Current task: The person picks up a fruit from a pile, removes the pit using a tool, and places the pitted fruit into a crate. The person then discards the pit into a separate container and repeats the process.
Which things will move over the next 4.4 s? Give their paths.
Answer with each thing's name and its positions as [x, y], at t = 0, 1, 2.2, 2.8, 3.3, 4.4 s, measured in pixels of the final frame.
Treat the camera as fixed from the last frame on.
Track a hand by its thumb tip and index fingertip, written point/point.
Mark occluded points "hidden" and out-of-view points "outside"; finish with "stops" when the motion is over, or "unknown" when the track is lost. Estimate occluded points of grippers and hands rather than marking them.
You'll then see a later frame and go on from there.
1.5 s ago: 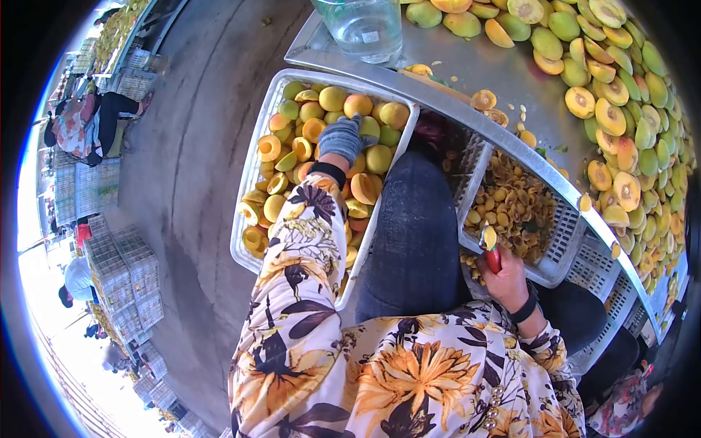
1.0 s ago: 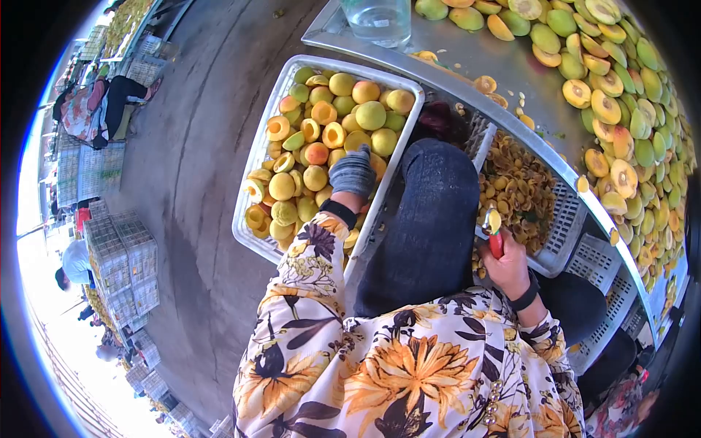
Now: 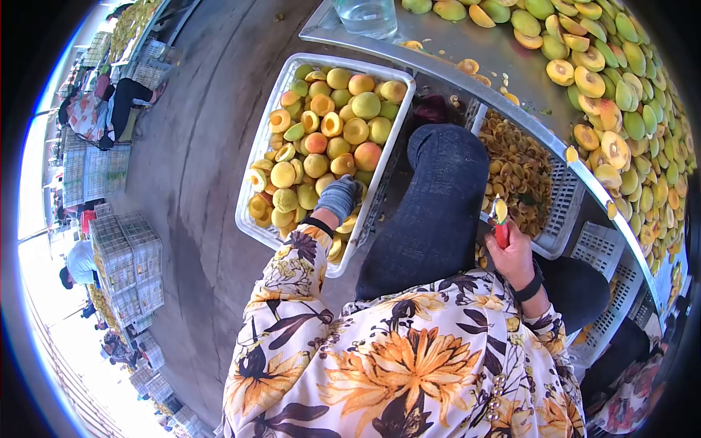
red-handled pitting tool: [501, 229] [501, 231] [489, 229] [479, 229] [489, 233] [484, 239]
left hand: [355, 195]/[354, 192] [352, 215]/[344, 189] [274, 217]/[261, 207] [334, 255]/[331, 249] [330, 241]/[313, 233] [319, 201]/[290, 186]
right hand: [489, 235]/[498, 229] [487, 240]/[495, 229] [476, 240]/[483, 224] [464, 240]/[474, 222] [473, 246]/[482, 231] [469, 249]/[477, 234]

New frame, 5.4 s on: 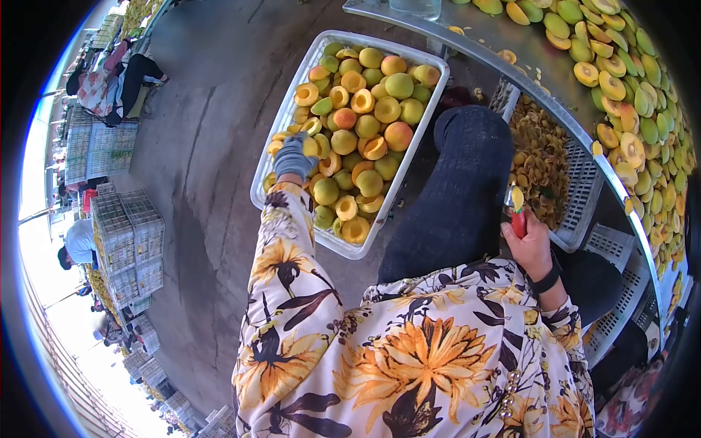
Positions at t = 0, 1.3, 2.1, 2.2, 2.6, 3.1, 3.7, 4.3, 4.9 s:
red-handled pitting tool: [518, 218] [518, 210] [513, 208] [512, 208] [521, 209] stops
left hand: [313, 157]/[300, 132] [284, 155]/[267, 144] [357, 232]/[354, 228] [354, 226]/[352, 216] [325, 151]/[318, 131] [337, 213]/[332, 188] [329, 224]/[325, 198] [316, 189]/[307, 168] [306, 165]/[292, 155]

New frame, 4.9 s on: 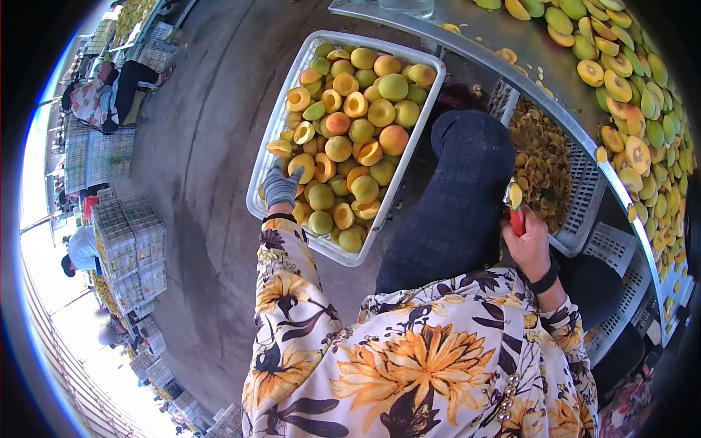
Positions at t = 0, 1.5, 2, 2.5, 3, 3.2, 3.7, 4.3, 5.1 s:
red-handled pitting tool: [517, 216] [517, 208] [503, 202] [504, 201] [498, 197] [507, 201] [502, 201] [497, 193] [499, 193]
left hand: [301, 172]/[286, 162] [289, 139]/[279, 133] [298, 130]/[295, 131] [310, 137]/[300, 125] [303, 140]/[297, 126] [306, 121]/[296, 109] [309, 105]/[311, 108] [321, 111]/[312, 106] [310, 109]/[304, 102]
right hand: [506, 223]/[513, 210] [504, 216]/[510, 204] [492, 210]/[497, 195] [494, 207]/[499, 196] [489, 204]/[494, 193] [496, 208]/[501, 198] [493, 208]/[498, 197] [492, 199]/[496, 191] [491, 199]/[496, 188]

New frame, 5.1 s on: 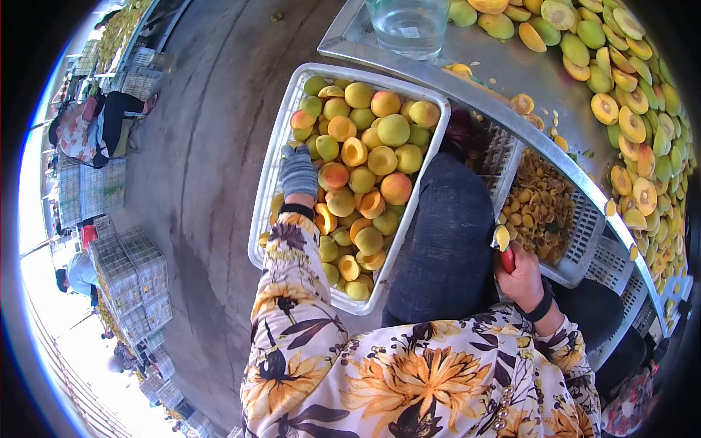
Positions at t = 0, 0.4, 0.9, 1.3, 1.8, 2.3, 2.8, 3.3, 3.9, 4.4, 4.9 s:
red-handled pitting tool: [506, 254] [505, 256] [507, 257] [509, 257] [508, 255] [505, 254] [515, 261] [504, 263] [504, 254] [519, 258] [525, 279]
red-blushed peach half: [333, 175] [333, 175] [333, 175] [333, 175] [298, 178] stops
left hand: [305, 157]/[297, 149] [298, 148]/[296, 140] [328, 150]/[319, 138] [332, 155]/[320, 145] [307, 183]/[285, 167] [303, 179]/[303, 164] [347, 211]/[325, 187] [296, 194]/[274, 189] [284, 179]/[277, 178] [283, 219]/[276, 216] [298, 284]/[292, 278]
right hand: [498, 261]/[503, 249] [501, 263]/[505, 252] [499, 264]/[504, 255] [504, 264]/[507, 254] [500, 263]/[505, 255] [499, 262]/[501, 251] [506, 265]/[509, 256] [497, 271]/[500, 258] [497, 263]/[497, 251] [509, 265]/[514, 254] [520, 287]/[526, 275]

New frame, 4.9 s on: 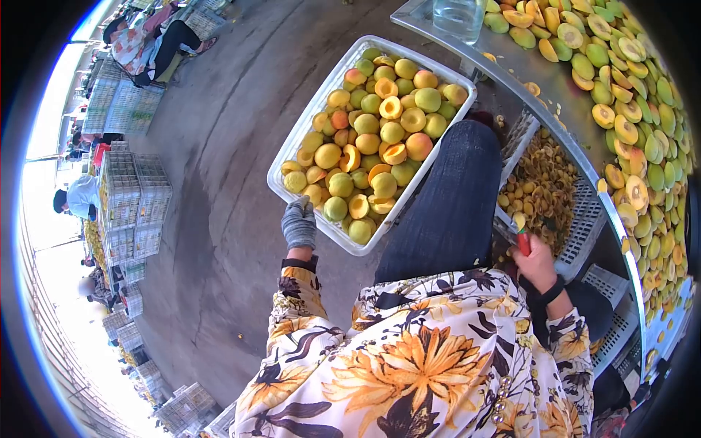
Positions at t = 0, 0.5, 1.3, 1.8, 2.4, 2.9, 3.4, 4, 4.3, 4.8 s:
red-handled pitting tool: [522, 240] [562, 233] [527, 257] [514, 239] [519, 230] [543, 228] [554, 250] [549, 256] [549, 247] [549, 249]
left hand: [309, 204]/[306, 198] [321, 199]/[315, 186] [331, 205]/[325, 189] [300, 188]/[291, 176] [301, 176]/[293, 166] [357, 101]/[348, 88] [640, 150]/[647, 130] [608, 178]/[611, 154] unknown
right hand: [517, 246]/[524, 238] [549, 245]/[554, 241] [517, 265]/[524, 257] [502, 245]/[511, 236] [510, 237]/[518, 229] [533, 243]/[545, 230] [550, 259]/[556, 251] stops

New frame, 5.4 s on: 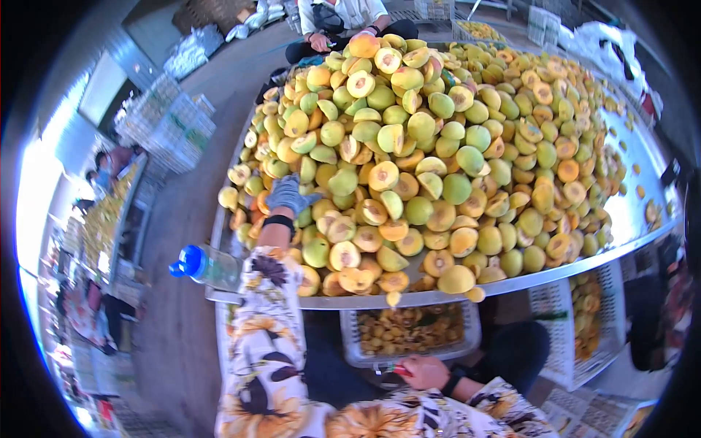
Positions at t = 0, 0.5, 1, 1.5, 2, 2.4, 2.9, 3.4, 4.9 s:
red-handled pitting tool: [398, 370] [400, 380] [413, 407] [423, 410] [419, 408] [399, 375] [404, 367] stops
pale yellow peach half with pit: hidden [278, 199] [343, 378] [355, 392] [374, 380] [384, 354] [389, 346] [400, 348] [400, 349]
left hand: [317, 198]/[296, 175] [293, 205]/[280, 189] [313, 361]/[350, 361] [331, 377]/[359, 378] [355, 365]/[377, 362] [370, 340]/[377, 332] [374, 334]/[383, 324] [387, 340]/[394, 325] [389, 339]/[394, 328]
right hand: [401, 377]/[400, 367] [403, 386]/[405, 377] [409, 417]/[415, 402] [413, 424]/[426, 406] [413, 417]/[424, 405] [396, 387]/[405, 377] [401, 379]/[408, 371] stops

